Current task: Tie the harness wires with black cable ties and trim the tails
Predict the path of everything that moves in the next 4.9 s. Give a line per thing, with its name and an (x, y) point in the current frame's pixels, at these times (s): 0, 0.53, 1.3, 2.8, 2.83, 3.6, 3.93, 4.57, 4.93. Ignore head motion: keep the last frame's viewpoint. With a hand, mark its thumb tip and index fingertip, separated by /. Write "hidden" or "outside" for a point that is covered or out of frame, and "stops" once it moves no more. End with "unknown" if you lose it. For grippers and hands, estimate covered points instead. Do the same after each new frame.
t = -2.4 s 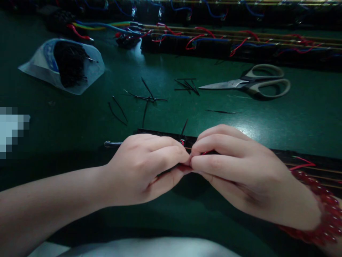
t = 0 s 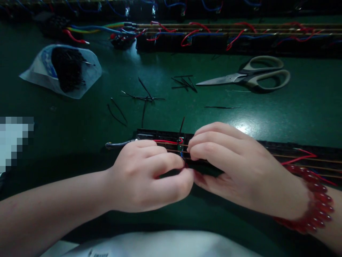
left hand: (183, 173)/(188, 176) (185, 190)/(188, 182) (182, 186)/(187, 185) (187, 196)/(189, 188) (187, 196)/(189, 187) (184, 192)/(190, 184) (184, 188)/(187, 180) (188, 206)/(192, 183) (187, 203)/(193, 185)
right hand: (190, 163)/(194, 163) (186, 163)/(192, 161) (189, 160)/(191, 162) (187, 160)/(184, 160) stops

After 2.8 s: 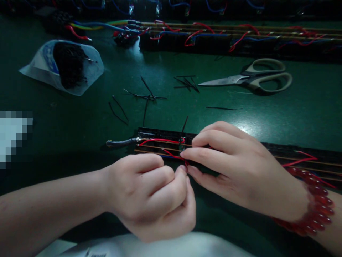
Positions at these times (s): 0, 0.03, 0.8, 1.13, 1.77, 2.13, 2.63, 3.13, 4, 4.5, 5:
left hand: (187, 196)/(189, 188) (187, 196)/(190, 188) (184, 192)/(190, 184) (184, 188)/(188, 180) (188, 206)/(193, 184) (187, 204)/(194, 185) (188, 206)/(193, 189) (183, 195)/(193, 190) unknown

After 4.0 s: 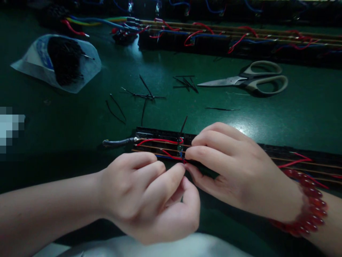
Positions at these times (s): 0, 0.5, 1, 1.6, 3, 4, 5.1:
black power strip wiring assembly: (234, 156) (233, 155) (232, 155) (232, 156) (234, 157) (276, 158) (327, 170)
right hand: (186, 159)/(188, 162) (189, 159)/(189, 163) (186, 161)/(189, 161) (184, 161)/(190, 163) (193, 155)/(196, 165) (191, 162)/(188, 167) (226, 155)/(220, 150)

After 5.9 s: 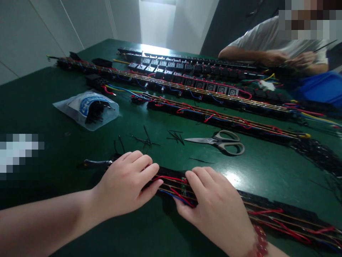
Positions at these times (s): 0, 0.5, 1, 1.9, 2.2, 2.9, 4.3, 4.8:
left hand: (158, 176)/(155, 172) (135, 134)/(141, 134) (127, 141)/(126, 143) (138, 151)/(144, 150) (137, 142)/(141, 143) (137, 141)/(138, 141) (140, 141)/(137, 142) (142, 137)/(140, 139)
right hand: (179, 192)/(184, 183) (178, 191)/(178, 184) stops

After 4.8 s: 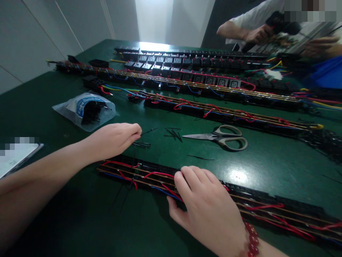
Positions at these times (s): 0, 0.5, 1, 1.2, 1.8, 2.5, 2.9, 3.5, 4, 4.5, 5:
black power strip wiring assembly: (229, 198) (228, 197) (227, 196) (228, 197) (227, 196) (215, 195) (216, 194) (214, 193) (210, 189) (205, 190) (205, 191)
black cable tie: hidden hidden hidden hidden (190, 176) (191, 177) (187, 165) (192, 165) hidden hidden hidden
black cable tie: hidden hidden hidden (158, 146) hidden hidden (171, 157) (170, 160) (176, 166) hidden hidden
left hand: (138, 135)/(137, 138) (138, 134)/(136, 135) (137, 133)/(137, 127) (148, 151)/(150, 143) (166, 190)/(167, 197) (153, 170)/(161, 172) (159, 176)/(167, 171) (167, 190)/(167, 169) (166, 188)/(172, 177) (161, 186)/(165, 182) (163, 182)/(165, 181)
right hand: (174, 192)/(175, 184) (173, 192)/(174, 183) (174, 191)/(174, 182) (173, 192)/(173, 181) (181, 185)/(171, 172) (187, 182)/(177, 173) (186, 182)/(178, 179) (191, 185)/(178, 167) (188, 183)/(178, 168) (179, 196)/(166, 188) (172, 201)/(164, 210)

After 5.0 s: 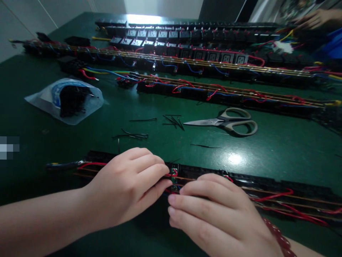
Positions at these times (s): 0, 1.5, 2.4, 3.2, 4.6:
black power strip wiring assembly: (219, 188) (215, 185) (213, 188) (217, 189) (211, 189)
left hand: (166, 178)/(168, 177) (166, 175)/(169, 175) stops
right hand: (179, 206)/(170, 215) (194, 199)/(178, 214) (201, 150)/(194, 161) (183, 155)/(186, 161) (185, 148)/(186, 156)

